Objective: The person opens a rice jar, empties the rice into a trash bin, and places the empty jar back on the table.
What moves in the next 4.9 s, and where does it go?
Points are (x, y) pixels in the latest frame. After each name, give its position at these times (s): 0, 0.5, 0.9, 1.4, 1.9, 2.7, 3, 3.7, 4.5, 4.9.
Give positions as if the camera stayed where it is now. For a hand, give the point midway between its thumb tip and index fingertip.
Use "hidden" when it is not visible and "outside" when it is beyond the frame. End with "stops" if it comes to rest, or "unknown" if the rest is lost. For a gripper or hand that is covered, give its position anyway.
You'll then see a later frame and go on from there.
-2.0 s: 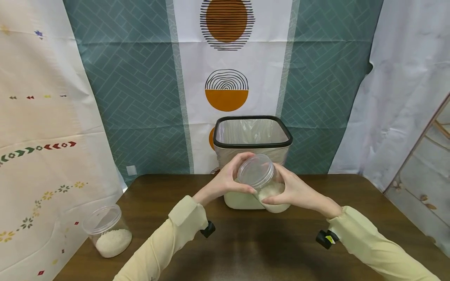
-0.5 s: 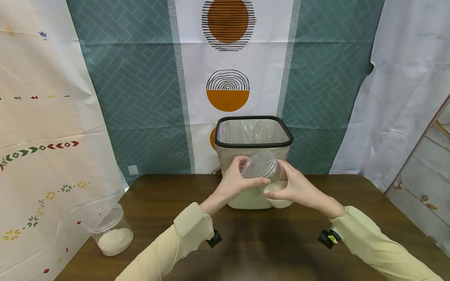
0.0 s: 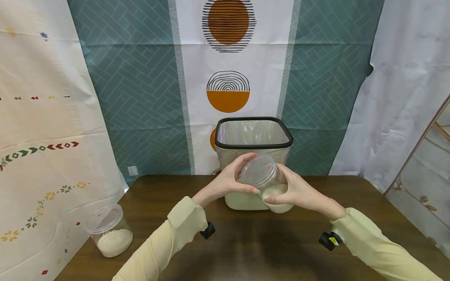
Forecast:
clear plastic jar: (271, 187) (272, 188) (272, 186) (274, 185) (279, 185) (287, 185) (289, 183) (289, 180) (293, 173) (294, 171)
clear round jar lid: (258, 171) (259, 171) (258, 169) (253, 168) (240, 178) (244, 213) (244, 220) (243, 225) (245, 228) (244, 229)
left hand: (254, 171) (255, 170) (256, 169) (249, 168) (239, 178) (244, 211) (243, 220) (243, 226) (243, 230) (242, 233)
right hand: (264, 185) (264, 184) (265, 182) (268, 182) (275, 183) (282, 182) (284, 180) (285, 178) (288, 173) (290, 169)

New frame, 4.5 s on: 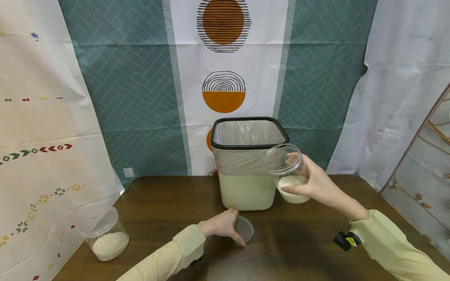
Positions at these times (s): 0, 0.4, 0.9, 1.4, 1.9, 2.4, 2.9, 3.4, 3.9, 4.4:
clear plastic jar: (289, 173) (290, 171) (292, 169) (293, 170) (293, 167) (294, 165) (297, 163) (298, 160) (300, 157) (302, 152)
left hand: (240, 231) (238, 234) (237, 235) (238, 232) (238, 218) (240, 202) (235, 184) (226, 162) (215, 147) (213, 139)
right hand: (284, 173) (286, 169) (288, 167) (289, 168) (289, 166) (291, 164) (293, 161) (295, 158) (296, 154) (298, 151)

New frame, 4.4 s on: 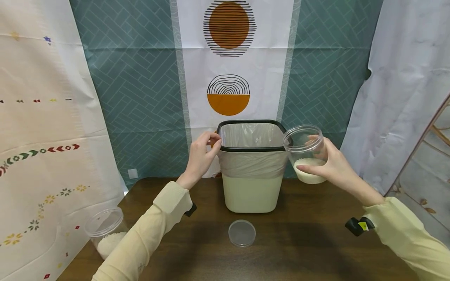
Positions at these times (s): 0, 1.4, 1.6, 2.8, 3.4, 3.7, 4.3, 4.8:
clear plastic jar: (307, 155) (309, 146) (309, 144) (303, 124) (294, 118) (290, 116) (285, 116) (282, 118)
right hand: (302, 153) (305, 144) (305, 141) (300, 124) (293, 118) (290, 116) (284, 116) (280, 116)

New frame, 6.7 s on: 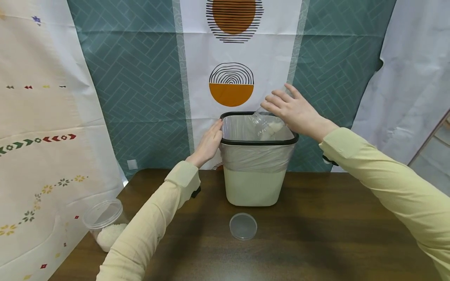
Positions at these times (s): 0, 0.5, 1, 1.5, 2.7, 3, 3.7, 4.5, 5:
clear plastic jar: (276, 114) (275, 116) (274, 117) (274, 114) (282, 105) (280, 104) (281, 101) (276, 111) (275, 113)
right hand: (272, 108) (266, 117) (265, 122) (264, 117) (279, 101) (278, 104) (278, 98) (275, 109) (272, 110)

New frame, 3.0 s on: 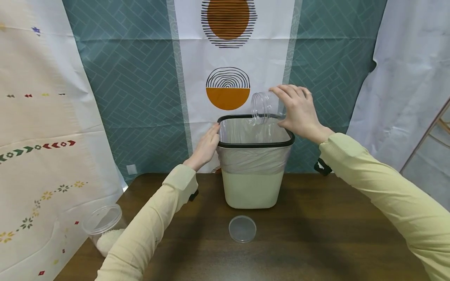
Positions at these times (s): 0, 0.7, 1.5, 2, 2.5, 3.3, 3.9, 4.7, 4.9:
clear plastic jar: (275, 106) (275, 103) (271, 114) (270, 115) (270, 118) (267, 114) stops
right hand: (272, 106) (272, 101) (270, 112) (267, 112) (259, 123) (263, 114) stops

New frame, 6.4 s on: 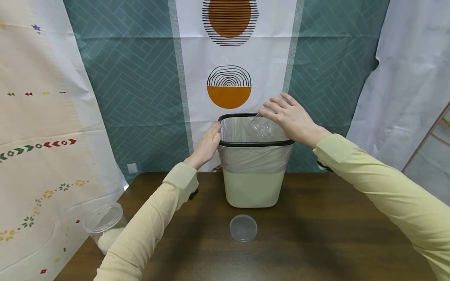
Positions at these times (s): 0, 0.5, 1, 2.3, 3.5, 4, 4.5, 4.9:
clear plastic jar: (273, 119) (269, 116) (269, 106) (286, 110) (287, 153) (280, 182) (277, 197) (277, 202)
right hand: (270, 116) (267, 114) (269, 104) (281, 110) (283, 152) (275, 182) (273, 197) (274, 202)

